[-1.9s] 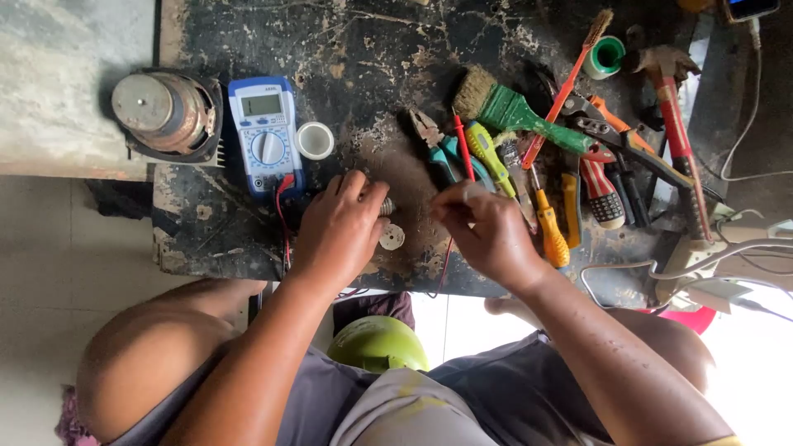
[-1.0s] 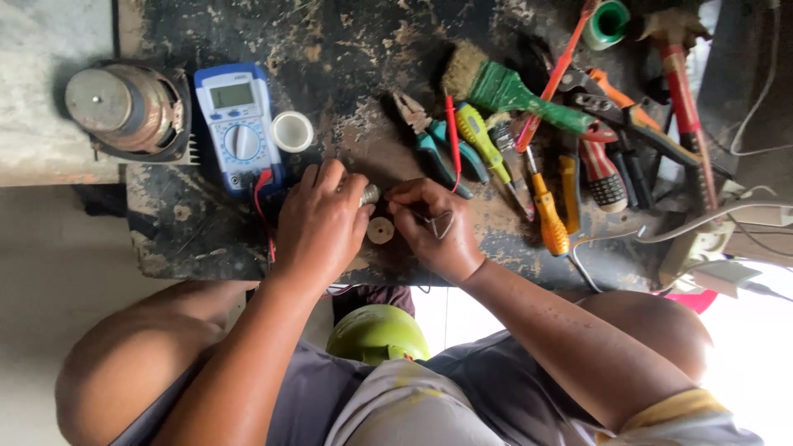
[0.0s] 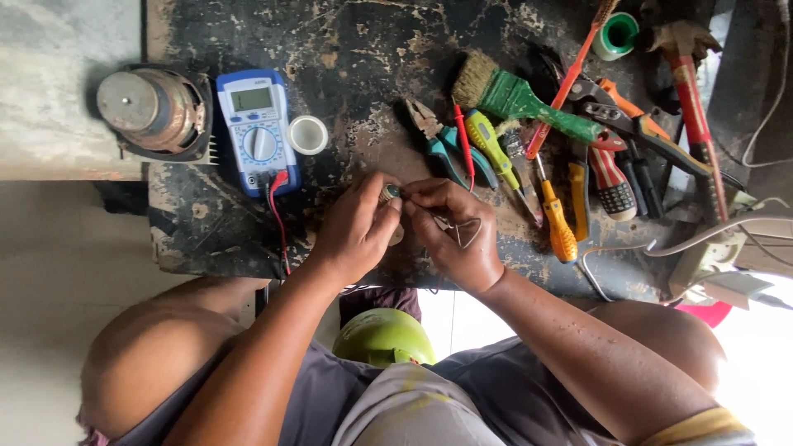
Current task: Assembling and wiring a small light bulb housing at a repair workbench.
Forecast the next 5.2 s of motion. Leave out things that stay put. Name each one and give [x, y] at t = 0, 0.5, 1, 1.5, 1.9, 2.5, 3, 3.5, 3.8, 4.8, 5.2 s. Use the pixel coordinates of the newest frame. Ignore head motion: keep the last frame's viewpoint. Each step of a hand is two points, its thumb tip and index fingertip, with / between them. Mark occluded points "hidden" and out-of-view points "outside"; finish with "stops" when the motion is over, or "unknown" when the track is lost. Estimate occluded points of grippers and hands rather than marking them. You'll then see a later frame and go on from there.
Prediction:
white light bulb housing with metal screw base: [389, 193] [386, 192] [386, 192] [386, 193] [383, 197] [381, 205] [382, 205] [382, 207] [383, 207] [377, 209] [376, 208]
thin metal pick with wire loop: [440, 218] [438, 223] [437, 220] [447, 213] [446, 219] [433, 258] [432, 261] [438, 258] [432, 259] [411, 228] [404, 217]
left hand: [399, 202]/[400, 188] [393, 199]/[398, 189] [392, 196]/[394, 187] [393, 199]/[393, 191] [391, 204]/[391, 190] [388, 212]/[389, 199] stops
right hand: [406, 206]/[412, 202] [405, 210]/[408, 206] [403, 204]/[407, 204] [402, 202]/[407, 204] [399, 210]/[405, 210] [403, 230]/[393, 227] [401, 230]/[392, 229] [408, 234]/[393, 229] [404, 233]/[394, 230] [418, 227]/[407, 206] [419, 227]/[403, 214]

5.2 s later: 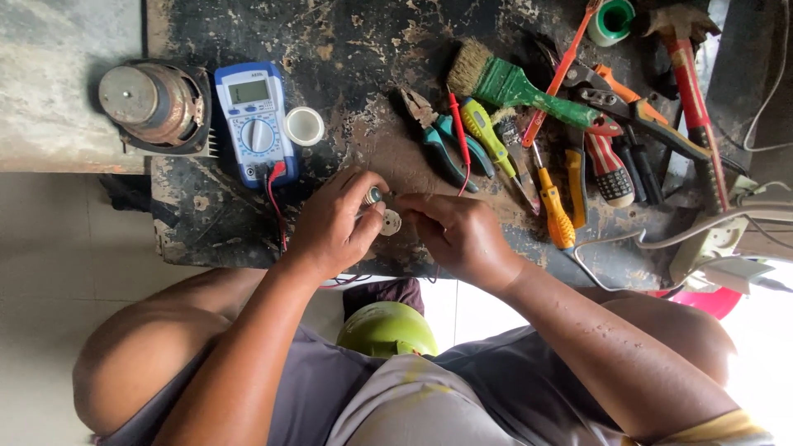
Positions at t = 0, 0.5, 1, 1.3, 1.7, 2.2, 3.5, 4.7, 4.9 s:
white light bulb housing with metal screw base: [372, 196] [374, 199] [380, 202] [382, 204] [382, 199] [376, 195] [379, 213] [372, 220] [357, 227]
thin metal pick with wire loop: [399, 204] [396, 207] hidden hidden hidden hidden hidden [391, 219] [395, 225]
left hand: [380, 202]/[388, 191] [379, 207]/[385, 194] [380, 216]/[386, 200] [383, 215]/[388, 202] [382, 212]/[385, 194] [379, 209]/[384, 190] [384, 218]/[385, 208] [372, 236]/[376, 214] [369, 240]/[364, 221]
right hand: [414, 213]/[397, 201] [413, 213]/[391, 202] [412, 215]/[396, 210] [410, 212]/[391, 208] [401, 213]/[387, 196] [404, 206]/[390, 194] [401, 213]/[390, 216] [413, 225]/[424, 243] [408, 224]/[413, 237]

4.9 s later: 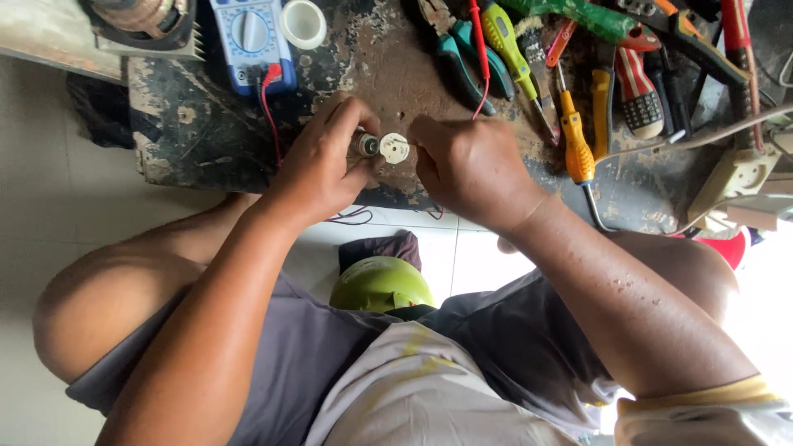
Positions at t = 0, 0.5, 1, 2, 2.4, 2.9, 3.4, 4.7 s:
white light bulb housing with metal screw base: [364, 144] [355, 136] [357, 123] [356, 120] [357, 116] [346, 114] [348, 108] [349, 99]
thin metal pick with wire loop: [406, 142] [399, 148] [389, 134] [388, 125] [385, 124] [388, 130] [366, 120] [361, 117]
left hand: [376, 162]/[372, 135] [373, 148]/[364, 125] [374, 131]/[377, 108] [367, 129]/[373, 99] [366, 121]/[371, 106] [330, 72]/[355, 87] [323, 72]/[348, 92] [322, 76]/[344, 88]
right hand: [421, 142]/[425, 157] [416, 158]/[403, 144] [415, 144]/[396, 136] [407, 139]/[395, 126] [405, 142]/[391, 126] [409, 142]/[390, 130] [393, 140]/[371, 127] [388, 147]/[385, 143]

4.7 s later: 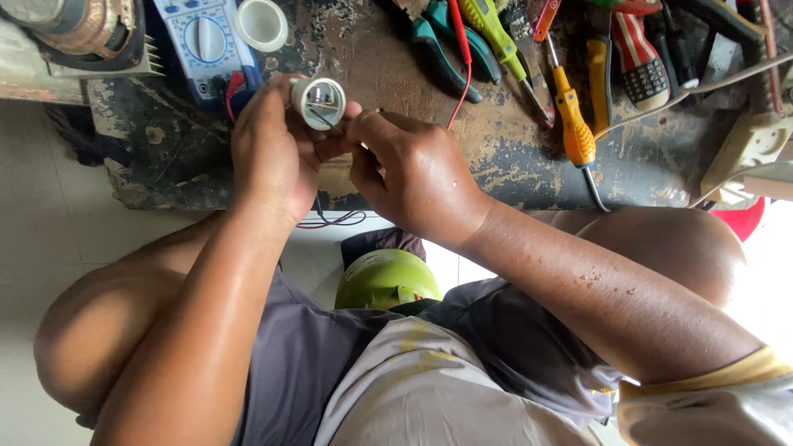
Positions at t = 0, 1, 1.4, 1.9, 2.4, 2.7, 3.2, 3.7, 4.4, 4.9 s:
left hand: [285, 80]/[312, 89] [282, 78]/[310, 88] [279, 79]/[309, 73] [290, 79]/[331, 96] [290, 79]/[327, 92] [292, 80]/[325, 92] [290, 78]/[327, 91] [291, 80]/[329, 92] [294, 78]/[328, 91] [294, 75]/[322, 96]
right hand: [364, 152]/[359, 149] [352, 149]/[343, 133] [353, 142]/[359, 128] [359, 141]/[358, 134] [356, 146]/[353, 117] stops

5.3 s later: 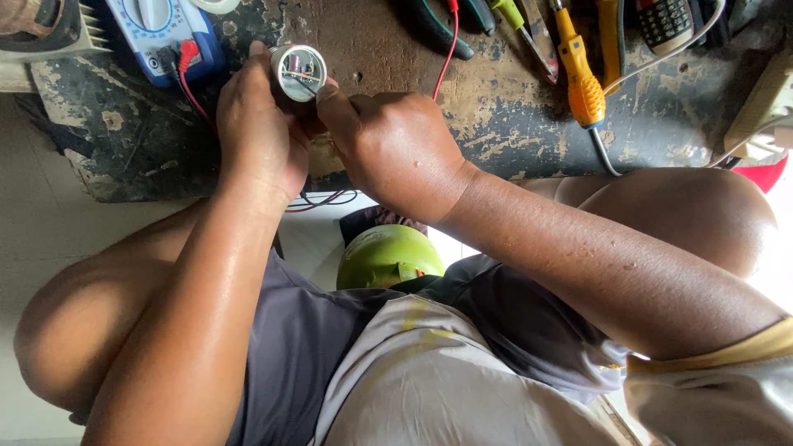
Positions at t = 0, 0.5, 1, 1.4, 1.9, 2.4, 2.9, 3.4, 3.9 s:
white light bulb housing with metal screw base: [299, 72] [298, 72] [294, 51] [311, 69] [336, 78] [328, 87] [328, 91] [320, 88] [350, 96]
thin metal pick with wire loop: [309, 88] [308, 87] [331, 111] [377, 86] [381, 75] [370, 95] [375, 85] [376, 62] [357, 64]
left hand: [255, 42]/[300, 60] [256, 42]/[291, 58] [253, 34]/[265, 26] [320, 52]/[315, 37] [364, 77]/[353, 55] [362, 79]/[346, 59] [364, 93]/[340, 59] [356, 96]/[324, 66] [363, 114]/[347, 78]
right hand: [340, 124]/[326, 89] [331, 129]/[328, 97] [374, 137]/[386, 149] [449, 100]/[433, 98] [430, 100]/[408, 86] [411, 125]/[395, 96] [418, 113]/[406, 88] [425, 79]/[421, 72] [373, 92]/[371, 87]

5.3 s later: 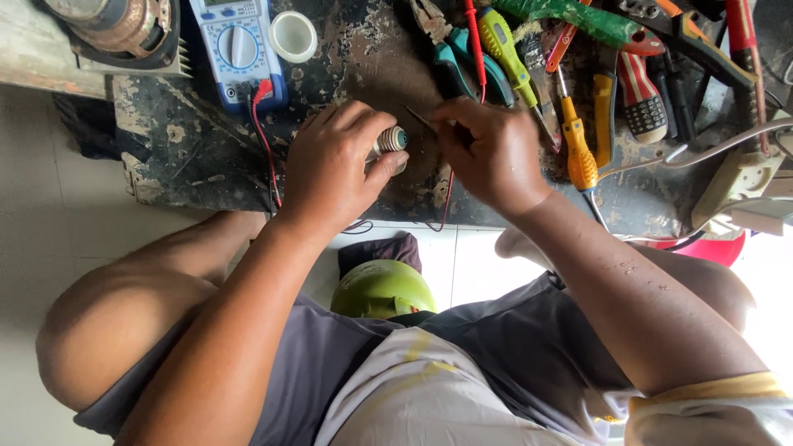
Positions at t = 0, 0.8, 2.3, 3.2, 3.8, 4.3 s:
white light bulb housing with metal screw base: [387, 141] [385, 135] [377, 114] [372, 114] [389, 119] [404, 139]
left hand: [397, 157]/[395, 123] [397, 151]/[391, 121] [348, 93]/[375, 98] [388, 130]/[380, 99] [398, 133]/[389, 106] [423, 142]/[406, 132]
right hand: [442, 124]/[433, 112] [479, 93]/[465, 87] [395, 137]/[409, 129] [411, 127]/[406, 113] [412, 123]/[401, 105] [402, 163]/[421, 158]

